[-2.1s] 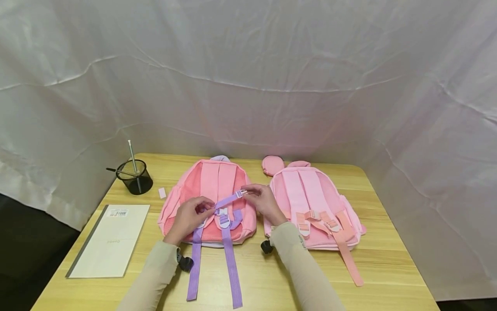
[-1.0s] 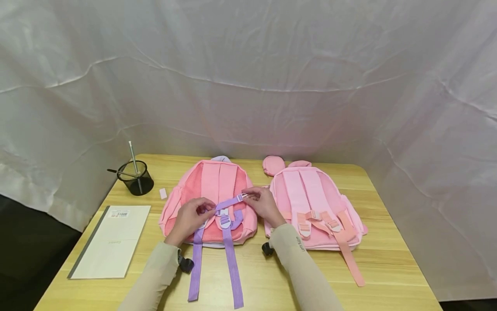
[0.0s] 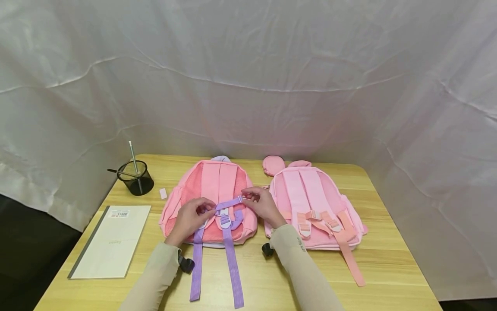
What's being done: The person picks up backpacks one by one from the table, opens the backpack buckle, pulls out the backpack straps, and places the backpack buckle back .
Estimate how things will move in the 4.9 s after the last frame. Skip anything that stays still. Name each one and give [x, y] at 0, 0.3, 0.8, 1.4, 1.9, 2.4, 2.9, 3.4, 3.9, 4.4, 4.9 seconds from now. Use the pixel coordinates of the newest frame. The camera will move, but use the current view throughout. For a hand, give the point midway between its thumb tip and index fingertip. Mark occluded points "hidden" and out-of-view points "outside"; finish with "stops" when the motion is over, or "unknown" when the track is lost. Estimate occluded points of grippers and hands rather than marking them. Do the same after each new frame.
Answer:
left hand: [216, 209] [217, 209] [217, 208] [229, 204] [283, 215] [315, 216] stops
right hand: [243, 196] [243, 196] [243, 196] [258, 192] [311, 202] [323, 215] [317, 216] [314, 216] stops

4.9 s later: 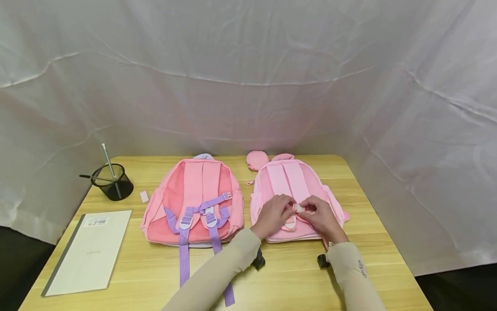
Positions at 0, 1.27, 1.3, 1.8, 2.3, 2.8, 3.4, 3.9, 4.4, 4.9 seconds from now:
right hand: [300, 211] [304, 207] [304, 208] [304, 206] [305, 203] [306, 202] [306, 204] [297, 205] stops

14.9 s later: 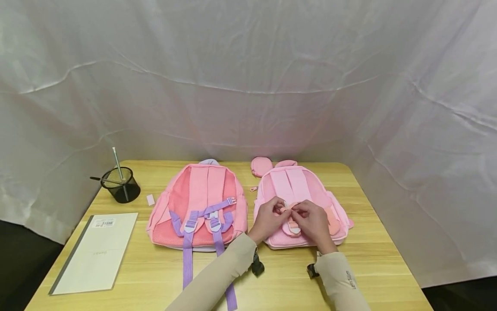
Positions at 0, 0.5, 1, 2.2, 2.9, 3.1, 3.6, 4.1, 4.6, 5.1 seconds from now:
right hand: [293, 212] [294, 212] [293, 210] [296, 203] [292, 203] [295, 201] [293, 203] stops

